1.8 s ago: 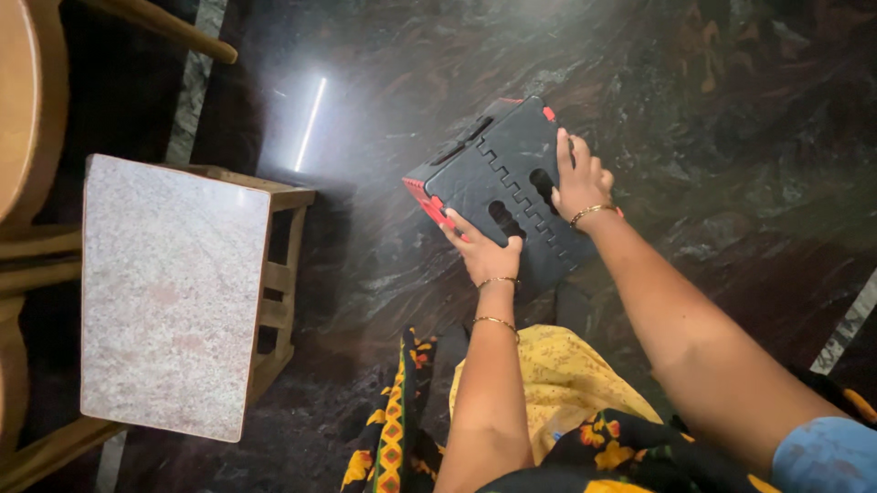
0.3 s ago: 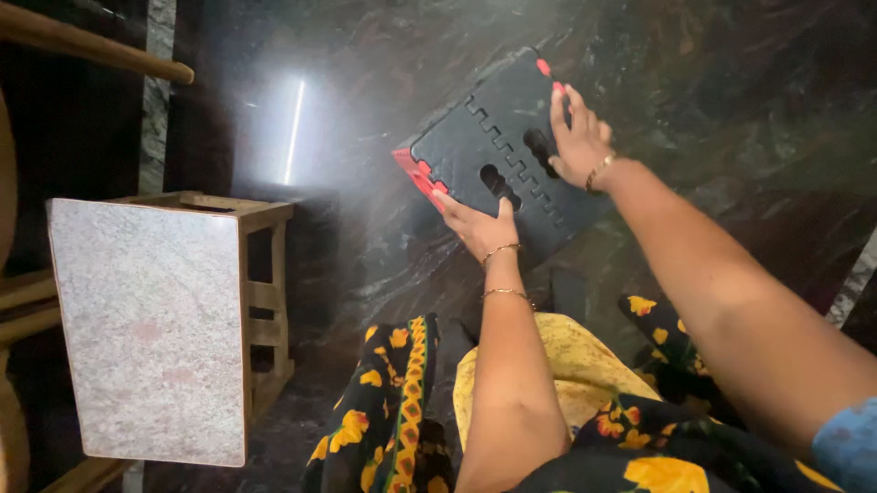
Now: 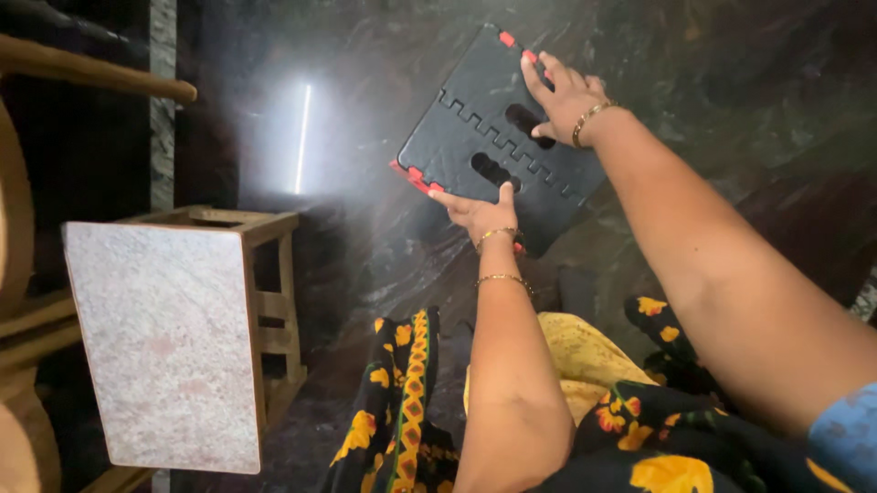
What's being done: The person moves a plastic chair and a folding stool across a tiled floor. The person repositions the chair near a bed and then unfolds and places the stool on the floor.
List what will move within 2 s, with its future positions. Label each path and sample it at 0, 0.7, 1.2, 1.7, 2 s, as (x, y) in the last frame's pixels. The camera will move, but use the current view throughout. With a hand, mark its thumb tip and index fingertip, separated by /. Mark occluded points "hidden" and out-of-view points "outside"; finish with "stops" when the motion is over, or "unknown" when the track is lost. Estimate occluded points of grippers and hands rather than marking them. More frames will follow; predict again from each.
black and red folding stool: (507, 144) (489, 110) (467, 91) (487, 54) (503, 26)
left hand: (509, 186)/(428, 196) (480, 151)/(396, 124) (448, 126)/(373, 88) (482, 97)/(395, 80) (498, 69)/(410, 67)
right hand: (539, 136)/(528, 60) (530, 120)/(574, 56) (503, 118)/(557, 57) (532, 63)/outside (547, 24)/outside

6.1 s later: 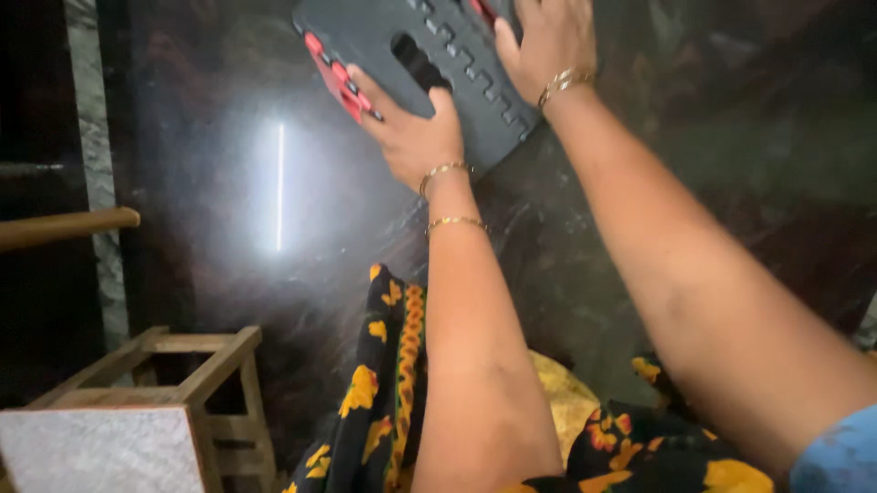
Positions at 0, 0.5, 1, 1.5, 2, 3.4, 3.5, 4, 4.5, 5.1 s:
black and red folding stool: (445, 48) (438, 28) (436, 26) (438, 13) outside outside outside outside outside outside
left hand: (433, 91)/(345, 68) (431, 88)/(340, 64) (430, 85)/(341, 61) (426, 71)/(338, 45) (420, 56)/(334, 32) outside outside outside outside outside
right hand: (501, 27)/(521, 4) (498, 27)/outside (497, 24)/outside (494, 5)/outside outside outside outside outside outside outside

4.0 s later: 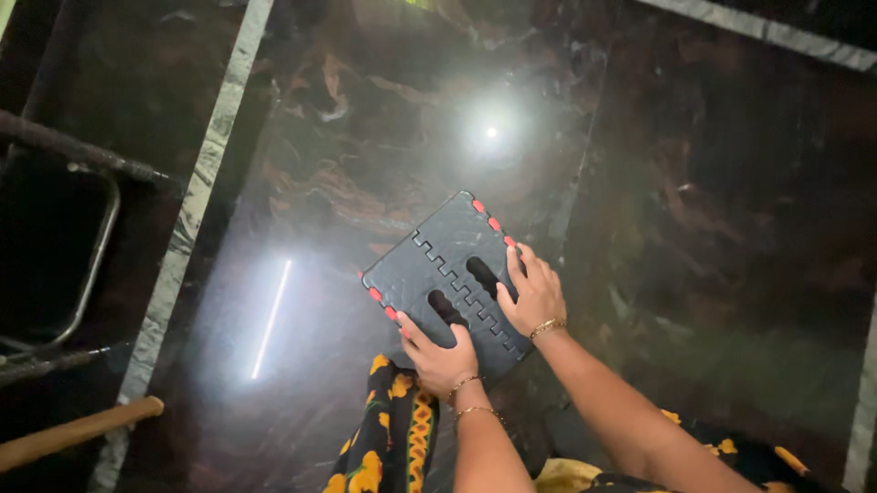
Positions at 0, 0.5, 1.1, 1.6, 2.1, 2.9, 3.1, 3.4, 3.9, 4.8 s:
black and red folding stool: (462, 289) (455, 257) (452, 228) (450, 214) (444, 199) (438, 176) (436, 173) (433, 167) (432, 163) (429, 159)
left hand: (451, 324)/(397, 312) (449, 294)/(393, 286) (447, 264)/(391, 252) (443, 251)/(385, 238) (436, 232)/(380, 222) (429, 211)/(374, 202) (427, 206)/(372, 196) (425, 200)/(369, 189) (423, 195)/(368, 185) (420, 193)/(362, 185)
right hand: (500, 286)/(509, 247) (494, 251)/(501, 212) (490, 220)/(497, 179) (488, 211)/(496, 170) (483, 194)/(491, 151) (475, 174)/(486, 126) (473, 169)/(484, 121) (471, 164)/(481, 116) (471, 161)/(480, 118) (467, 155)/(475, 111)

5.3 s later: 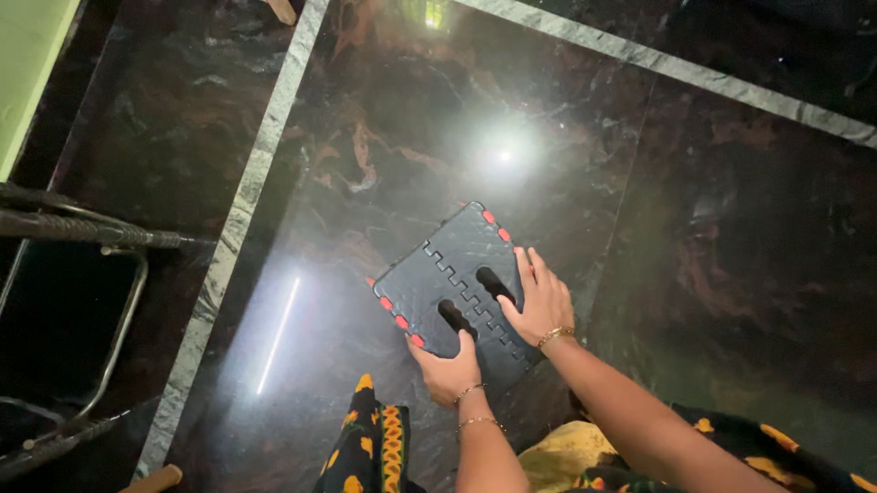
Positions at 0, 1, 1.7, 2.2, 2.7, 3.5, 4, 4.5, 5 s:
black and red folding stool: (473, 301) (568, 271) (566, 252) (531, 245) (488, 239) (487, 239) (491, 245) (512, 274) (509, 263)
left hand: (465, 332)/(405, 337) (539, 293)/(495, 254) (536, 268)/(490, 228) (508, 265)/(459, 240) (470, 266)/(421, 261) (469, 264)/(420, 263) (479, 278)/(433, 297) (518, 305)/(474, 340) (507, 296)/(454, 312)
right hand: (502, 296)/(525, 247) (591, 305)/(640, 295) (589, 278)/(640, 265) (562, 261)/(607, 237) (520, 248)/(557, 211) (522, 318)/(549, 234) (566, 315)/(543, 226) (614, 316)/(549, 234) (583, 330)/(567, 233)

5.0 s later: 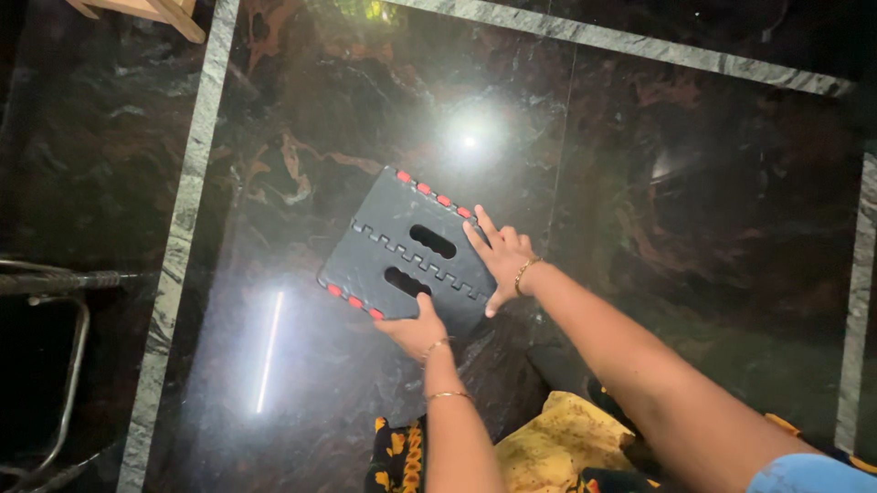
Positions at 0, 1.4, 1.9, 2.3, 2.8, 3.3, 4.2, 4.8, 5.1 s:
black and red folding stool: (418, 260) (379, 283) (378, 281) (374, 284) (361, 279) (344, 275) (334, 272) (334, 245) (353, 235)
left hand: (423, 293)/(375, 315) (406, 301)/(344, 355) (400, 300)/(339, 352) (389, 314)/(318, 343) (363, 312)/(283, 312) (345, 308)/(266, 300) (327, 305)/(249, 286) (338, 278)/(260, 277) (364, 266)/(293, 284)
right hand: (495, 316)/(468, 223) (457, 313)/(399, 257) (419, 271)/(397, 193) (417, 287)/(426, 211) (419, 300)/(448, 234) (401, 306)/(402, 218) (386, 315)/(402, 228) (394, 283)/(387, 188) (421, 260)/(388, 168)

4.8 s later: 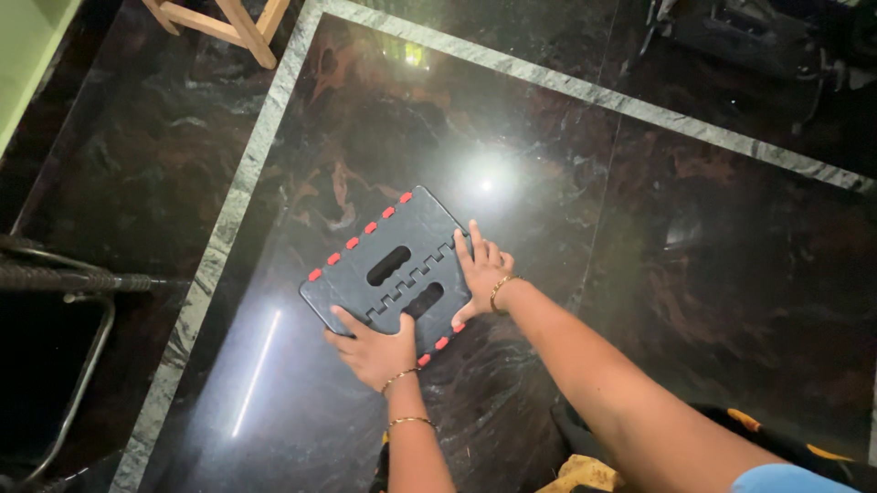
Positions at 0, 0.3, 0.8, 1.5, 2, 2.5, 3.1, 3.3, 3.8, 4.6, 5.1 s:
black and red folding stool: (404, 282) (424, 274) (428, 264) (393, 243) (380, 234) (386, 224) (387, 207) (385, 200) (383, 192) (375, 183) (372, 182)
left hand: (404, 316)/(331, 307) (431, 307)/(361, 317) (436, 299)/(365, 306) (389, 278)/(322, 257) (375, 266)/(309, 241) (387, 258)/(320, 251) (395, 238)/(330, 243) (392, 232)/(329, 237) (390, 225)/(328, 230) (382, 214)/(319, 220) (383, 216)/(318, 221)
right hand: (457, 328)/(460, 233) (486, 307)/(465, 214) (487, 294)/(466, 204) (438, 293)/(456, 205) (425, 290)/(445, 199) (443, 273)/(439, 178) (451, 244)/(430, 153) (451, 236)/(426, 147) (448, 227)/(423, 139) (442, 217)/(416, 131) (440, 214)/(415, 129)

